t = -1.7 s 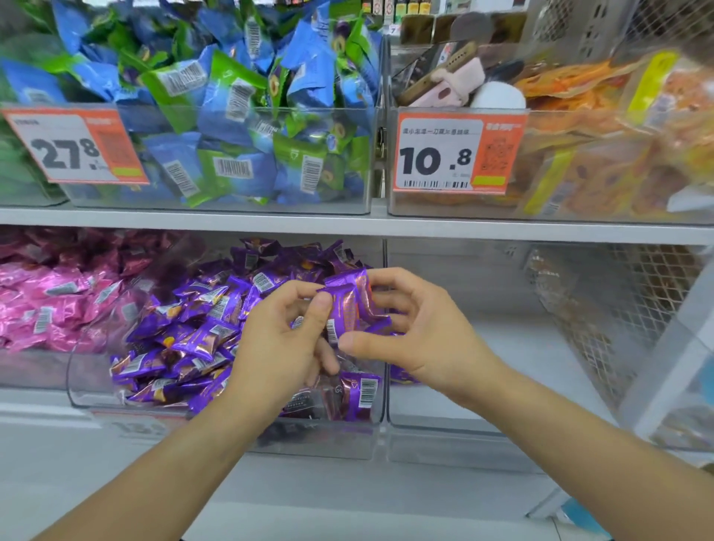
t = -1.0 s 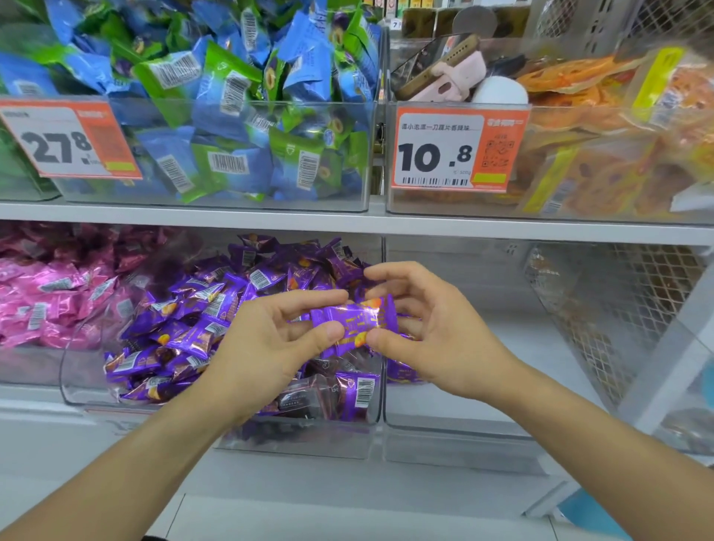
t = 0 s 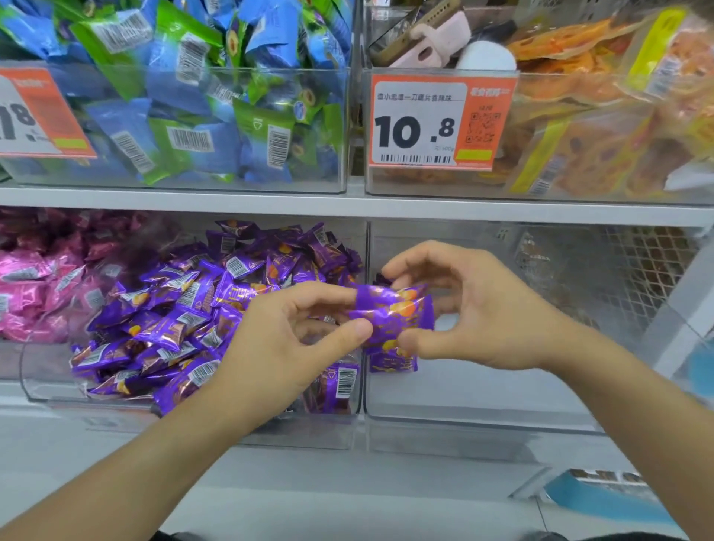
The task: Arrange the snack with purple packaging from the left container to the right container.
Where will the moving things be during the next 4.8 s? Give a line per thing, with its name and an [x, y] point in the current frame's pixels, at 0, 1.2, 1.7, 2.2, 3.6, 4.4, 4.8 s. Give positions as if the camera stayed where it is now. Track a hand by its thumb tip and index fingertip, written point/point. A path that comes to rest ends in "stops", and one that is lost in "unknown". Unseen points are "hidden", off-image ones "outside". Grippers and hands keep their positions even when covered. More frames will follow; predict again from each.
purple snack packets: [393, 313] [394, 376] [393, 381] stops
purple snack packet: hidden hidden hidden hidden [309, 304] [325, 276] [343, 286]
purple snack packet: hidden hidden hidden hidden [234, 330] [295, 303] [314, 306]
left hand: [373, 328]/[364, 296] [369, 381]/[369, 331] [367, 382]/[368, 333] [356, 383]/[359, 336] [231, 327]/[251, 304] [261, 290]/[281, 291] [332, 313]/[328, 291]
right hand: [398, 345]/[386, 286] [395, 396]/[395, 358] [395, 400]/[407, 358] [394, 388]/[411, 354] [313, 316]/[320, 294] [338, 290]/[339, 264] [356, 312]/[355, 280]

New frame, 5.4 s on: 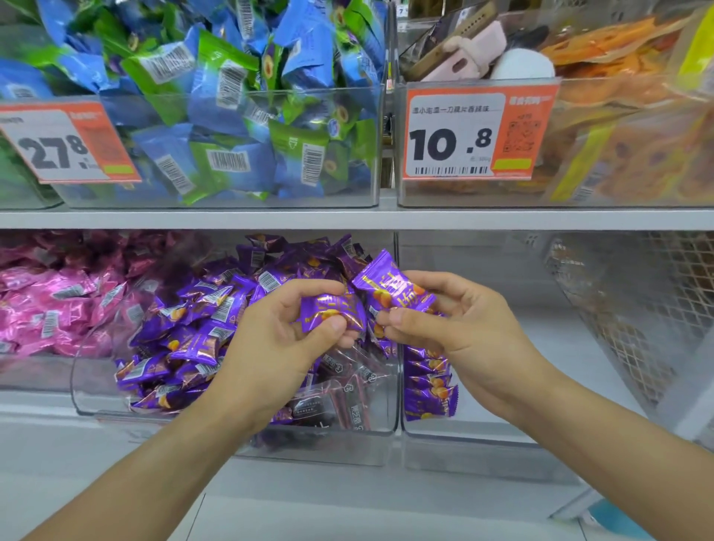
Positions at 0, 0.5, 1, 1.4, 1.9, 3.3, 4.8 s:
purple snack packet: [393, 287] [376, 306] [365, 312] [383, 322] [426, 342] [431, 417] [436, 427]
purple snack packet: [332, 313] [327, 312] [374, 297] [404, 328] [434, 357] [428, 402] [433, 413]
left hand: [342, 324]/[342, 292] [348, 321]/[347, 295] [382, 318]/[370, 282] [383, 340]/[386, 310] [423, 372]/[415, 317] [412, 417]/[413, 333] [254, 296]/[246, 299]
right hand: [389, 324]/[396, 282] [389, 321]/[389, 292] [373, 342]/[391, 311] [385, 355]/[393, 315] [427, 379]/[415, 334] [442, 434]/[436, 406] [316, 343]/[304, 337]

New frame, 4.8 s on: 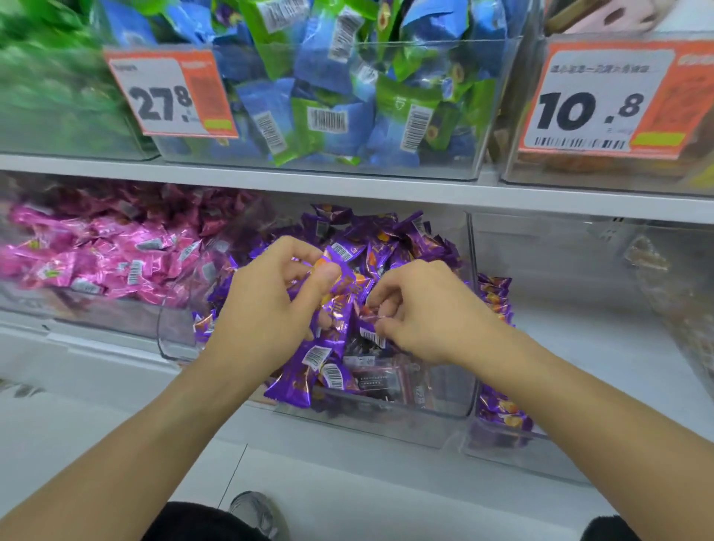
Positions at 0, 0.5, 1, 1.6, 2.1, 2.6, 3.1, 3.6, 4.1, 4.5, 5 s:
purple snack packet: [368, 318] [430, 272] [503, 264] [488, 300] [492, 312] [547, 322] [553, 287] [540, 297] [529, 297] stops
purple snack packet: [334, 271] [387, 276] [443, 289] [450, 317] [470, 321] [534, 333] [546, 290] [536, 291] [526, 288] stops
left hand: [335, 264]/[326, 267] [391, 290]/[389, 267] [428, 282]/[431, 284] [458, 310]/[460, 315] [442, 287]/[467, 312] [515, 339]/[489, 286] [505, 379]/[493, 295] [501, 384]/[493, 296] stops
right hand: [385, 319]/[373, 312] [439, 299]/[441, 271] [492, 289]/[499, 276] [492, 313]/[488, 293] [497, 329]/[508, 298] [539, 350]/[527, 306] [544, 302]/[541, 278] [536, 317]/[544, 282] [530, 313]/[536, 287] [521, 305]/[549, 287] [515, 300]/[549, 289]

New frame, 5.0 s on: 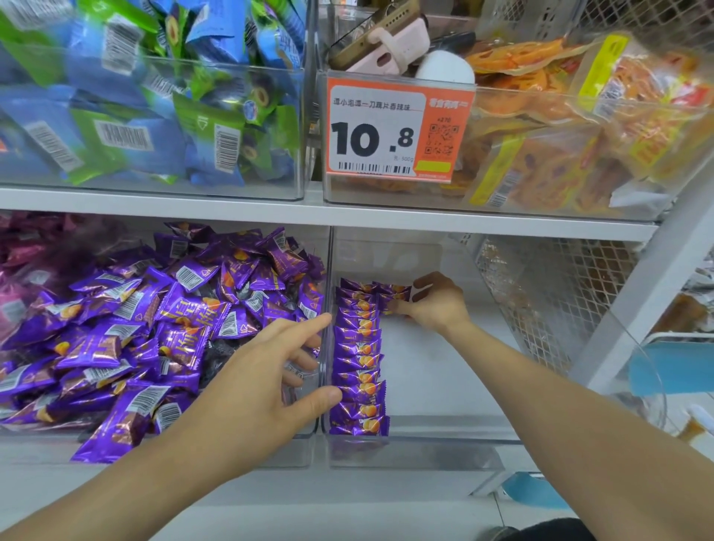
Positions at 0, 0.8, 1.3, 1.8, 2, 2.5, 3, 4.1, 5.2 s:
purple snack packet: [394, 296] [373, 300] [349, 305] [349, 305] [349, 305] hidden hidden hidden hidden
purple snack packet: [392, 290] [371, 294] [348, 298] [348, 298] [348, 298] hidden hidden hidden hidden
purple snack packet: hidden hidden hidden [162, 401] [190, 372] [235, 335] [297, 311] [355, 336] [399, 322]
purple snack packet: hidden hidden [133, 406] [117, 368] [106, 361] [192, 344] [241, 329] [347, 344] [396, 311]
left hand: [339, 392]/[335, 310] [291, 397]/[293, 341] [155, 429]/[175, 383] [120, 380]/[136, 344] [122, 349]/[122, 318] [216, 328]/[221, 318] [234, 314]/[243, 294] [324, 362]/[327, 323] [333, 363]/[330, 306]
right hand: [384, 304]/[414, 291] [352, 320]/[377, 322] [144, 425]/[152, 375] [174, 413]/[161, 391] [214, 377]/[196, 345] [257, 352]/[253, 314] [312, 320]/[291, 287] [359, 366]/[343, 313] [395, 337]/[394, 302]

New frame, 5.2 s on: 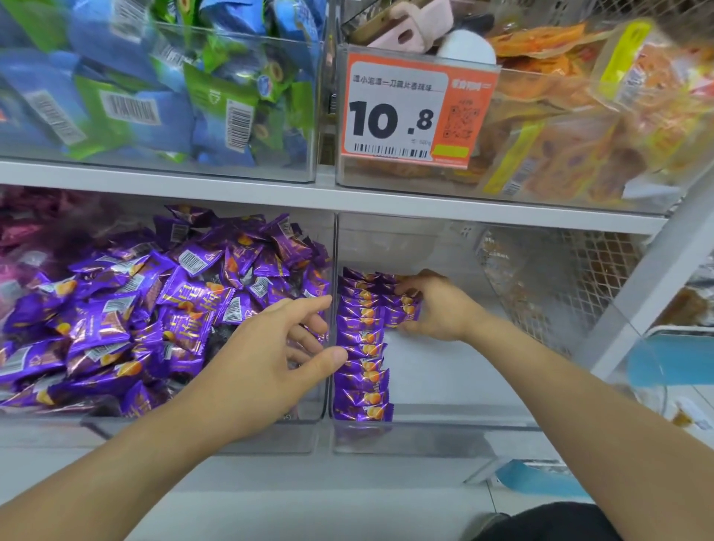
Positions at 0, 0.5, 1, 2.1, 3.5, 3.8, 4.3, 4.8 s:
purple snack packet: hidden hidden hidden [174, 327] [308, 308] [352, 305] [344, 304] [352, 311]
purple snack packet: hidden hidden hidden [95, 335] [260, 298] [290, 289] [293, 304] [296, 311]
left hand: [342, 349]/[338, 293] [340, 352]/[332, 293] [317, 347]/[320, 317] [133, 351]/[138, 304] [274, 298]/[274, 287] [294, 305]/[274, 286] [312, 328]/[311, 295] [314, 313]/[309, 296]
right hand: [398, 327]/[397, 291] [398, 318]/[400, 294] [390, 288]/[394, 275] [173, 349]/[192, 295] [308, 326]/[309, 288] [358, 305]/[346, 280] [352, 322]/[345, 293] [355, 285]/[350, 292]

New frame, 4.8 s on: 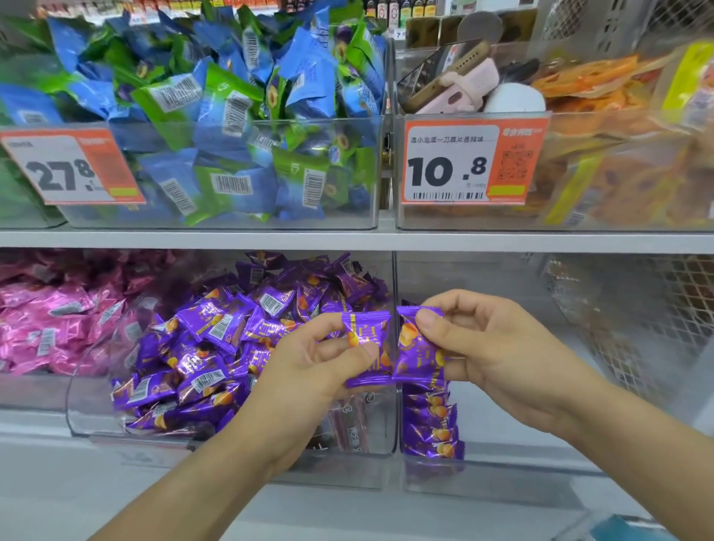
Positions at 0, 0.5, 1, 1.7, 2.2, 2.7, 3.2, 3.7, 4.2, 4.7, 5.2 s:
purple snack packet: [419, 347] [391, 326] [380, 325] [437, 324] [471, 363] [471, 359] [467, 369] [465, 368] [465, 368] [465, 368] hidden
purple snack packet: [366, 347] [362, 341] [372, 337] [434, 335] [469, 356] [468, 352] [467, 359] [462, 357] [462, 357] [462, 357] hidden
purple snack packet: hidden hidden hidden hidden hidden hidden hidden hidden [261, 331] [270, 345] [349, 342]
purple snack packet: hidden hidden hidden hidden hidden hidden hidden hidden hidden [212, 336] [305, 356]
left hand: [382, 348]/[375, 332] [385, 339]/[381, 324] [391, 322]/[389, 330] [421, 364]/[414, 320] [415, 387]/[406, 327] [408, 386]/[404, 328] [408, 385]/[405, 328] [358, 382]/[367, 363] [236, 417]/[244, 367] [214, 365]/[214, 338] [293, 339]/[297, 323]
right hand: [420, 322]/[414, 328] [398, 339]/[405, 320] [382, 354]/[401, 346] [442, 357]/[442, 321] [478, 384]/[470, 351] [468, 378]/[473, 341] [469, 385]/[474, 347] [446, 325]/[447, 325] [285, 377]/[277, 332] [269, 360]/[273, 335] [360, 360]/[352, 347]

